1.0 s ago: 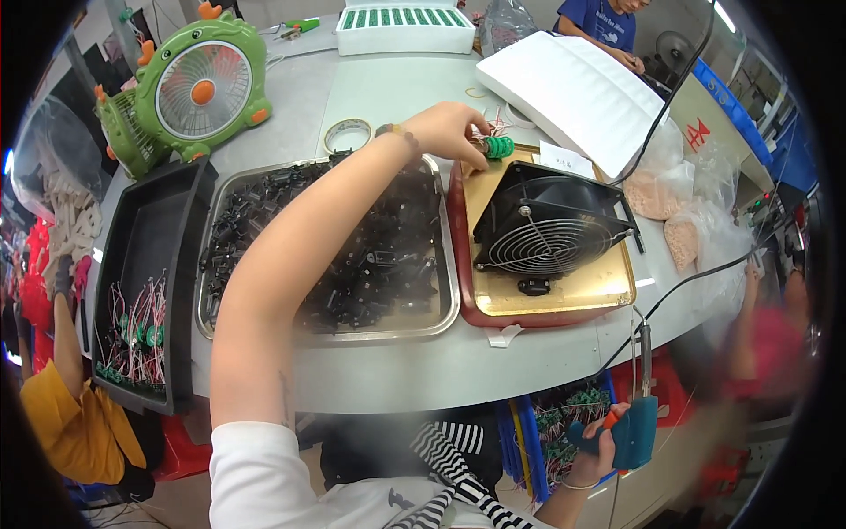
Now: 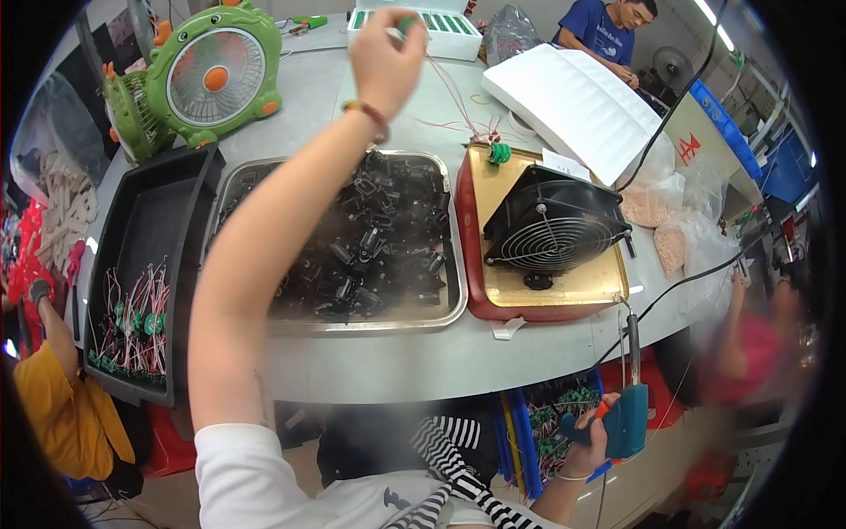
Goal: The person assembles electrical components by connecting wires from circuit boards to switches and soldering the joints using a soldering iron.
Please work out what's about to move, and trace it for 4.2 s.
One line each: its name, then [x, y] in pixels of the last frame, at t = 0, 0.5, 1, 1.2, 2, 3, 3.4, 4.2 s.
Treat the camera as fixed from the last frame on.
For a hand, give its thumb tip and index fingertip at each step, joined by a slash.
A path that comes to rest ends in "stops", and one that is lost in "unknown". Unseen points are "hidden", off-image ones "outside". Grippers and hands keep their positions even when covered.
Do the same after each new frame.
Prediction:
teal soldering gun: [629, 407] [622, 409] [619, 414] [619, 411] [620, 413] [593, 401] [591, 397] [583, 400]
small circuit board with red and white wires and green speaker: [420, 48] [375, 287] [363, 320] [357, 317] [466, 235] [460, 226] stops
left hand: [425, 26]/[417, 20] [382, 356]/[403, 358] [348, 353]/[348, 338] [341, 334]/[338, 302] [524, 289]/[528, 284] [513, 285]/[518, 278] [511, 283]/[532, 267] [513, 284]/[531, 268]
right hand: [595, 422]/[613, 395] [588, 421]/[605, 392] [586, 426]/[601, 400] [586, 425]/[601, 398] [585, 428]/[599, 398] [548, 418]/[565, 390] [550, 415]/[564, 387] [536, 417]/[549, 391]

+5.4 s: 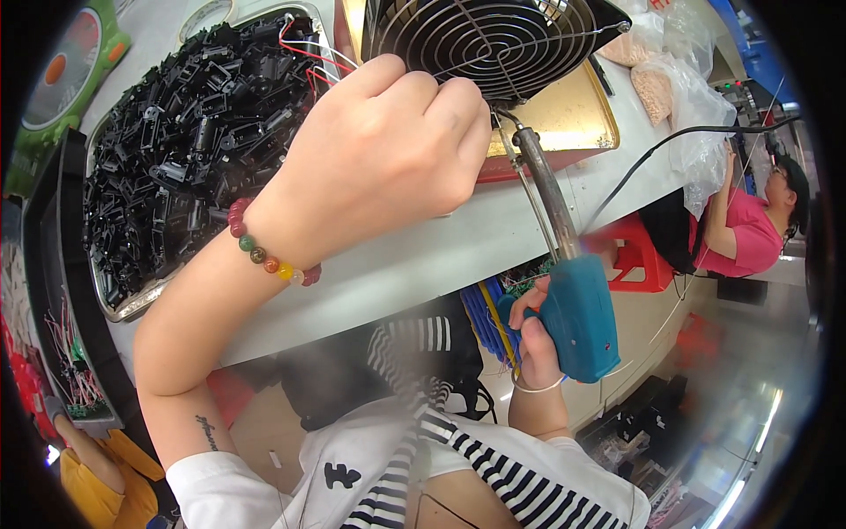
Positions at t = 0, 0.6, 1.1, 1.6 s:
left hand: [425, 133]/[454, 106] [428, 134]/[453, 104] [437, 132]/[427, 135] [431, 136]/[425, 137]
right hand: [520, 323]/[528, 286] [508, 328]/[523, 276] [504, 317]/[521, 271] [516, 327]/[522, 284]

